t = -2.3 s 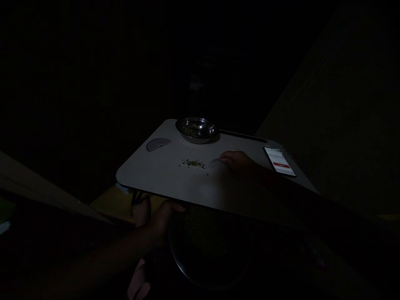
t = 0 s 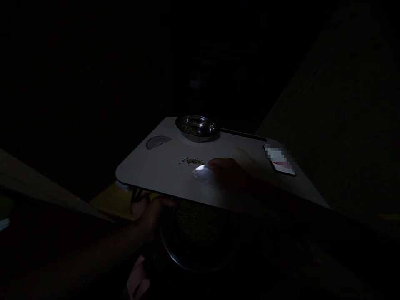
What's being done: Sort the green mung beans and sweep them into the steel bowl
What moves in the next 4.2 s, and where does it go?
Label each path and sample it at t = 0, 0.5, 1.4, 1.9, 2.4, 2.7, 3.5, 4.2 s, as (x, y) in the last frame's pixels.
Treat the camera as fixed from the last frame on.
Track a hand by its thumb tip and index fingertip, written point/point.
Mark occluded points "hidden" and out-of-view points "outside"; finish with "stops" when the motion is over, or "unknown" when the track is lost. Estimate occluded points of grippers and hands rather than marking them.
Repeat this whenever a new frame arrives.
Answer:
clear plastic protractor: (204, 174) (205, 166) (202, 161) (202, 164) (202, 168) (202, 171) (201, 177) (203, 168)
left hand: (175, 203)/(176, 198) (168, 205)/(170, 200) (169, 203)/(171, 198) (166, 206)/(167, 199) stops
right hand: (210, 167)/(206, 169) (209, 157)/(206, 160) (208, 155)/(205, 157) (205, 155)/(202, 158) (209, 159)/(206, 163) (209, 164)/(206, 168) (206, 167)/(202, 170) (210, 160)/(208, 165)

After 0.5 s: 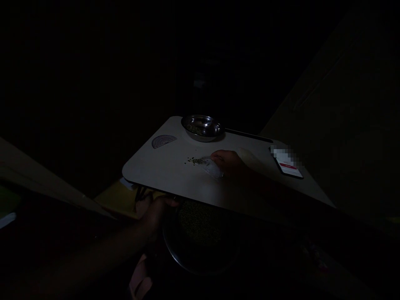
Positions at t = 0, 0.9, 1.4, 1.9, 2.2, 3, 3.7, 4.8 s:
clear plastic protractor: (210, 166) (207, 161) (207, 164) (208, 168) (207, 171) (206, 177) (208, 168) (208, 164)
right hand: (214, 157)/(211, 160) (213, 155)/(210, 158) (210, 155)/(207, 158) (215, 159)/(211, 163) (215, 164)/(212, 168) (212, 167)/(207, 170) (216, 160)/(213, 165) (217, 156)/(213, 160)

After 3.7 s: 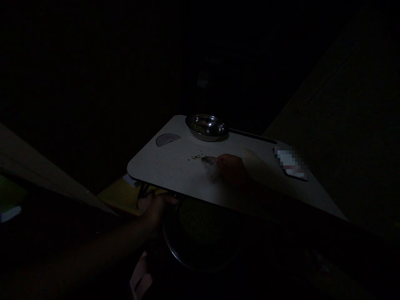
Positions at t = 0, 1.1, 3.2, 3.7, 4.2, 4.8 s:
clear plastic protractor: (211, 167) (211, 163) (184, 185) (212, 169) (230, 155) (227, 170)
large steel bowl of mung beans: (201, 229) (201, 231) (187, 217) (200, 224) (212, 229) (211, 229)
left hand: (172, 202)/(172, 194) (174, 202)/(173, 195) (166, 198)/(170, 193) (174, 201)/(175, 194) (184, 203)/(183, 198) (186, 200)/(185, 194)
right hand: (219, 160)/(216, 164) (220, 156)/(216, 159) (185, 173)/(181, 174) (223, 164)/(218, 166) (239, 151)/(235, 152) (238, 165)/(234, 170)

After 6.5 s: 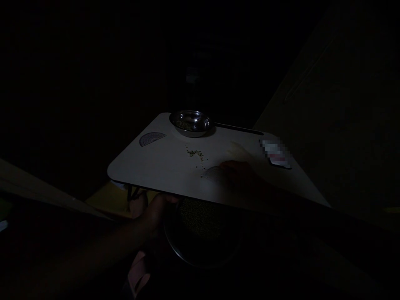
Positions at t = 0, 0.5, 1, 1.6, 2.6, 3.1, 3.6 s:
right hand: (223, 168)/(220, 172) (221, 170)/(216, 171) (222, 172)/(217, 173) (227, 168)/(223, 169) (222, 167)/(217, 170) (218, 165)/(213, 167) (221, 167)/(217, 170)

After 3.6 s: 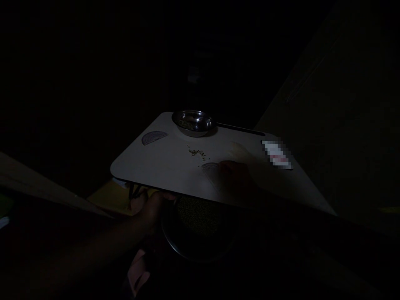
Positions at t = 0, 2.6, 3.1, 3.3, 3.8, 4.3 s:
clear plastic protractor: (211, 172) (207, 177) (222, 164) (234, 156) (215, 158) (210, 160)
right hand: (222, 167)/(217, 170) (215, 169)/(210, 171) (233, 159)/(228, 162) (242, 152)/(238, 157) (224, 151)/(220, 156) (219, 154)/(214, 157)

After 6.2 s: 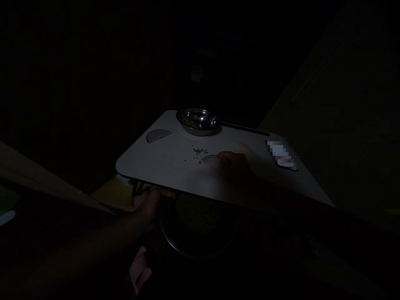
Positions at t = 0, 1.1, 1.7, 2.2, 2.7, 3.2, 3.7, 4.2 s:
clear plastic protractor: (211, 163) (210, 168) (211, 166) (208, 167) (201, 176) (205, 166) (206, 165) (211, 163)
right hand: (222, 157)/(217, 161) (219, 159)/(215, 163) (218, 158)/(214, 161) (217, 159)/(212, 161) (207, 164)/(203, 168) (214, 159)/(209, 162) (215, 158)/(211, 163) (221, 156)/(219, 164)

